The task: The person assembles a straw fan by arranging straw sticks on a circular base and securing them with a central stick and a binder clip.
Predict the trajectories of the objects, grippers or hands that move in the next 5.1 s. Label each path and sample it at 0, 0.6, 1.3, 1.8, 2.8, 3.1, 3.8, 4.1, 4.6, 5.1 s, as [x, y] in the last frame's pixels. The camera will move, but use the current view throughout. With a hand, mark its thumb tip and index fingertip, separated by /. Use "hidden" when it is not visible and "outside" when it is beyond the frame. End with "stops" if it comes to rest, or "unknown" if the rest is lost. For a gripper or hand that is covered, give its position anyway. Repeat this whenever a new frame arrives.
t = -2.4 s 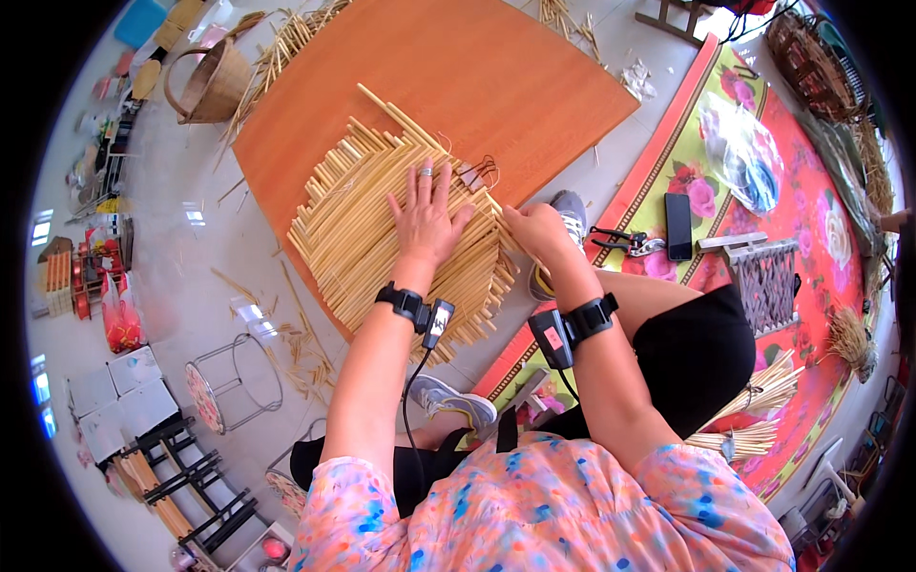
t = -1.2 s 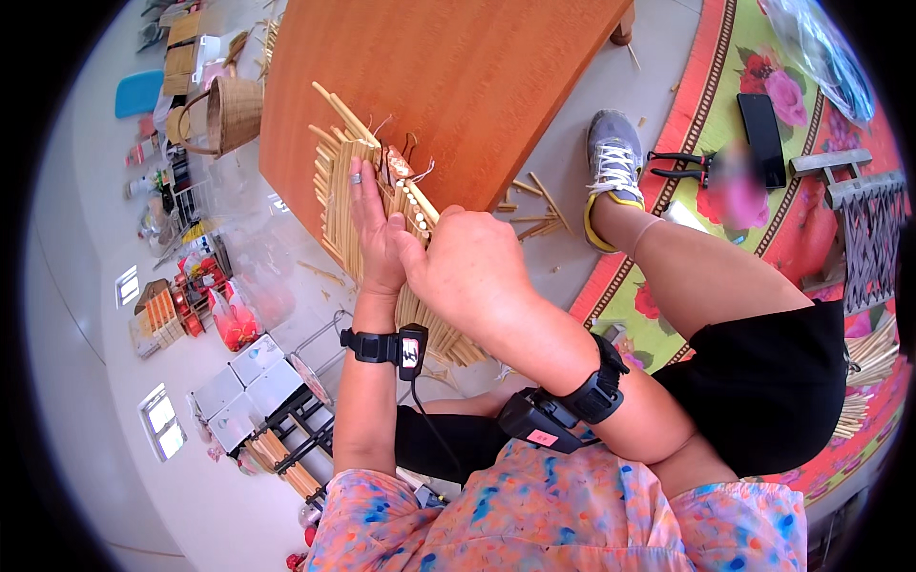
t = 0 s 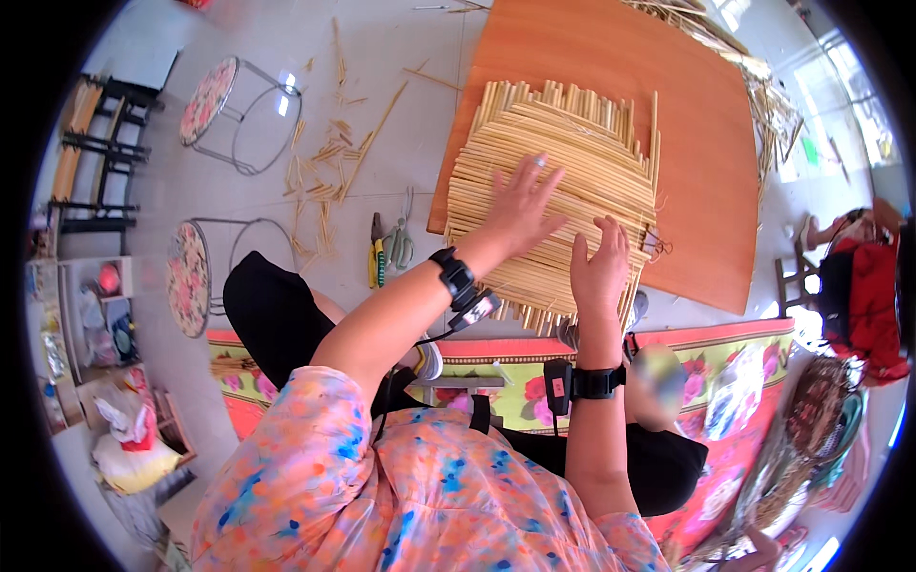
round straw mat with binder clip: [555, 200] [550, 193] [556, 167] [665, 204] [434, 364] [420, 350] [539, 202] [606, 121] [561, 195] [571, 177]
left hand: [558, 217]/[552, 167] [463, 238]/[469, 250] [525, 310]/[564, 267] [562, 194]/[571, 111] [459, 377]/[420, 300] [451, 360]/[381, 280] [564, 215]/[523, 154] [574, 156]/[562, 139] [505, 258]/[505, 252] [549, 242]/[549, 213]
right hand: [583, 235]/[599, 220] [503, 196]/[521, 164] [516, 227]/[566, 183] [699, 246]/[718, 211] [559, 386]/[632, 349] [547, 373]/[604, 335] [633, 250]/[685, 238] [628, 200]/[640, 197] [537, 288]/[544, 266] [590, 223]/[591, 217]

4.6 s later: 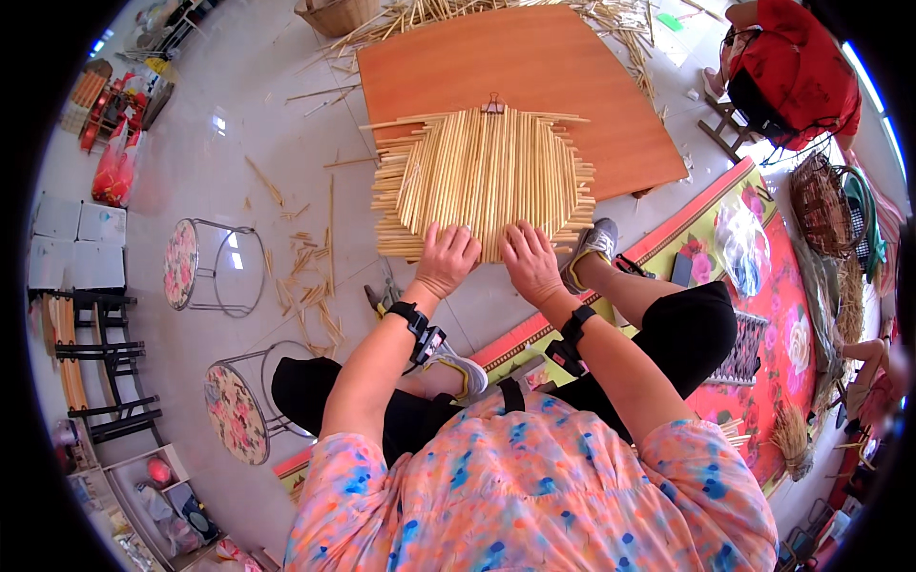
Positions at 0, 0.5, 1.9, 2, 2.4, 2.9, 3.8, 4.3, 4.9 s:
left hand: [473, 250]/[470, 244] [498, 221]/[487, 203] [394, 253]/[394, 260] [416, 260]/[426, 269] [443, 245]/[454, 249] [397, 195]/[398, 196] [486, 168]/[467, 135] [483, 169]/[464, 135] [490, 154]/[467, 125]
right hand: [510, 257]/[504, 237] [518, 188]/[516, 185] [597, 202]/[615, 197] [593, 206]/[604, 205] [595, 215]/[590, 217] [541, 261]/[543, 268] [507, 178]/[515, 151] [504, 180]/[513, 150] [518, 208]/[524, 175]

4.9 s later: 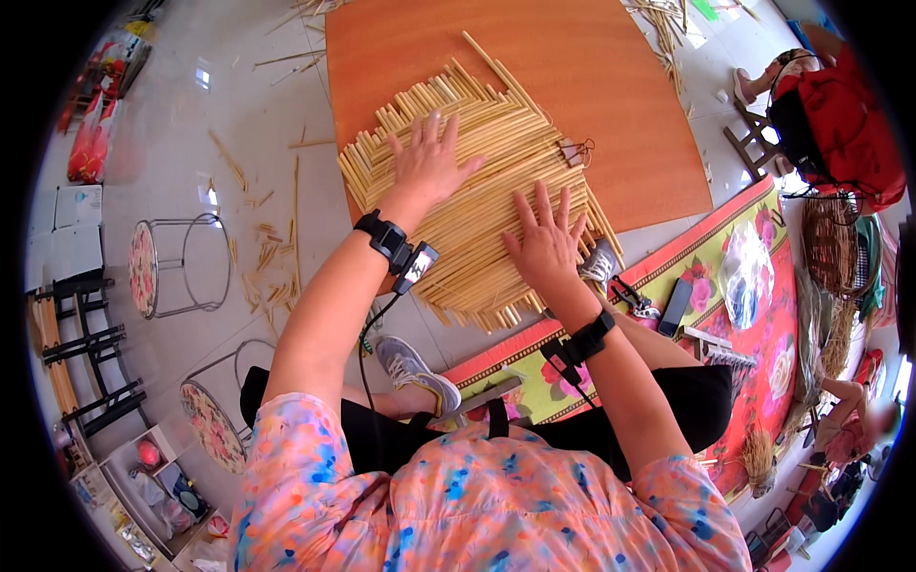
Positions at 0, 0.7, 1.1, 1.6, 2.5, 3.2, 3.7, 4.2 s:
left hand: [479, 159]/[453, 117] [479, 152]/[458, 105] [389, 281]/[384, 217] [274, 373]/[263, 357] [269, 377]/[254, 354] [277, 376]/[254, 358] [301, 399]/[286, 390] [414, 435]/[405, 411]
right hand: [508, 234]/[520, 192] [497, 234]/[512, 196] [498, 355]/[494, 316] [531, 398]/[526, 366] [508, 436]/[499, 418] [509, 431]/[500, 419] [519, 422]/[503, 398] [516, 413]/[500, 390]

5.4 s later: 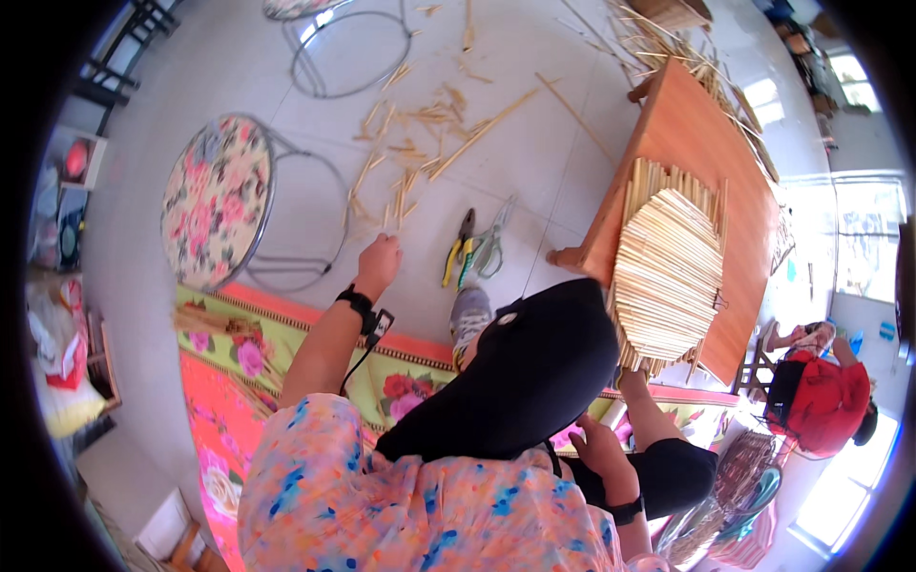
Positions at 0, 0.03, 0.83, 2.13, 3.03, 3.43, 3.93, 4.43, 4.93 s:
long single straw stick: [484, 130] [484, 130] [485, 132] [696, 280] [676, 269] [674, 273] [671, 264] [650, 259] [718, 310]
left hand: [398, 253]/[394, 249] [405, 241]/[400, 237] [434, 179]/[432, 172] [648, 321]/[673, 287] [620, 319]/[635, 287] [621, 319]/[638, 288] [615, 314]/[634, 283] [613, 294]/[635, 264] [645, 350]/[675, 314]
right hand: [573, 436]/[576, 415] [571, 435]/[574, 415] [561, 409]/[566, 391] [597, 413]/[608, 396] [587, 414]/[598, 396] [593, 412]/[603, 394] [580, 409]/[587, 394] [607, 399]/[614, 395] [640, 390]/[659, 373]

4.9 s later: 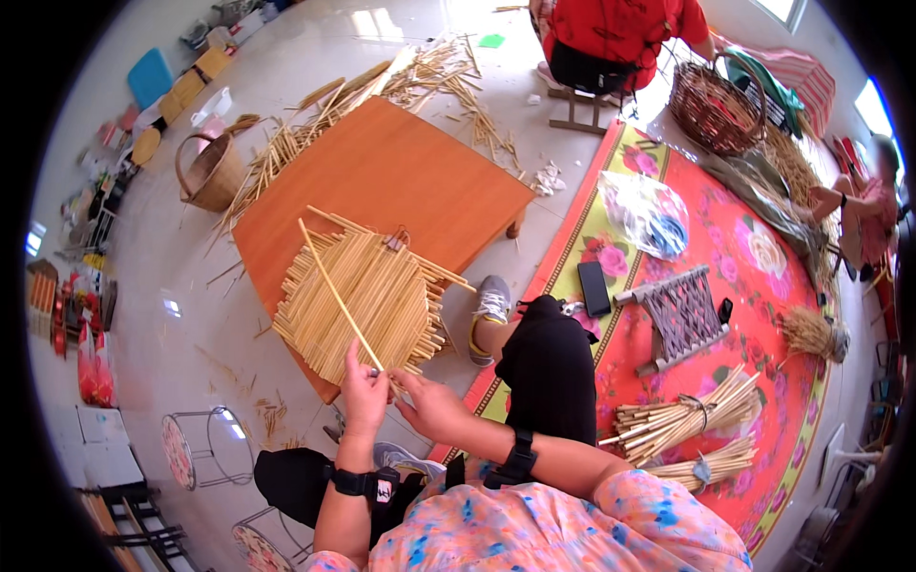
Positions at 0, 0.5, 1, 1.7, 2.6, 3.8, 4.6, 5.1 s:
long single straw stick: [342, 302] [370, 298] [395, 302] [398, 314] [409, 301] [405, 294] [427, 171] [426, 181]
left hand: [384, 375]/[356, 339] [399, 360]/[376, 330] [355, 291]/[325, 278] [355, 276]/[324, 261] unknown
right hand: [397, 404]/[394, 375] [417, 386]/[415, 371] [431, 387]/[430, 373] [448, 390]/[447, 384] [437, 376]/[437, 369] [438, 368]/[435, 361] [480, 226]/[464, 224] [471, 235]/[456, 231]

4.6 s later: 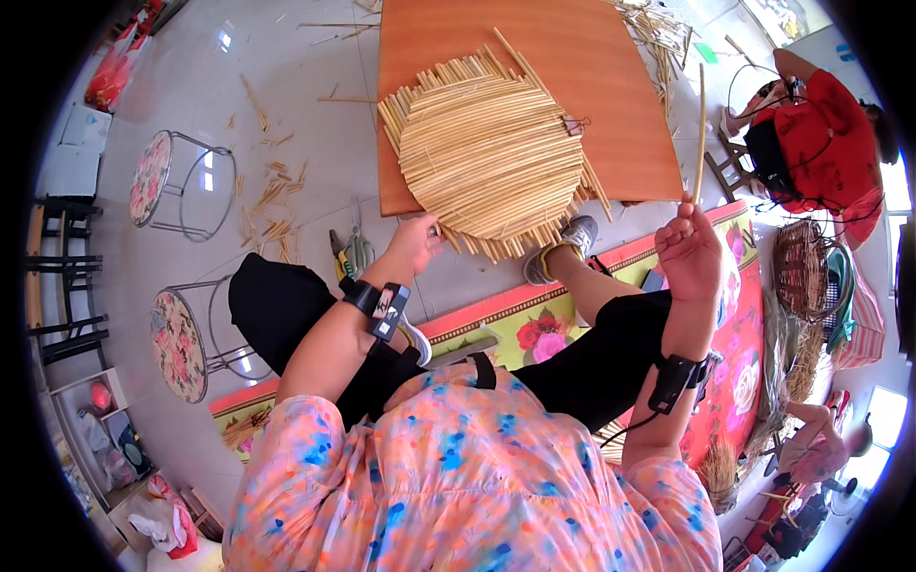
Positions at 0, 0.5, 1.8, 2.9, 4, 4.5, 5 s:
long single straw stick: [701, 136] [697, 142] [701, 171] hidden hidden hidden [705, 171]

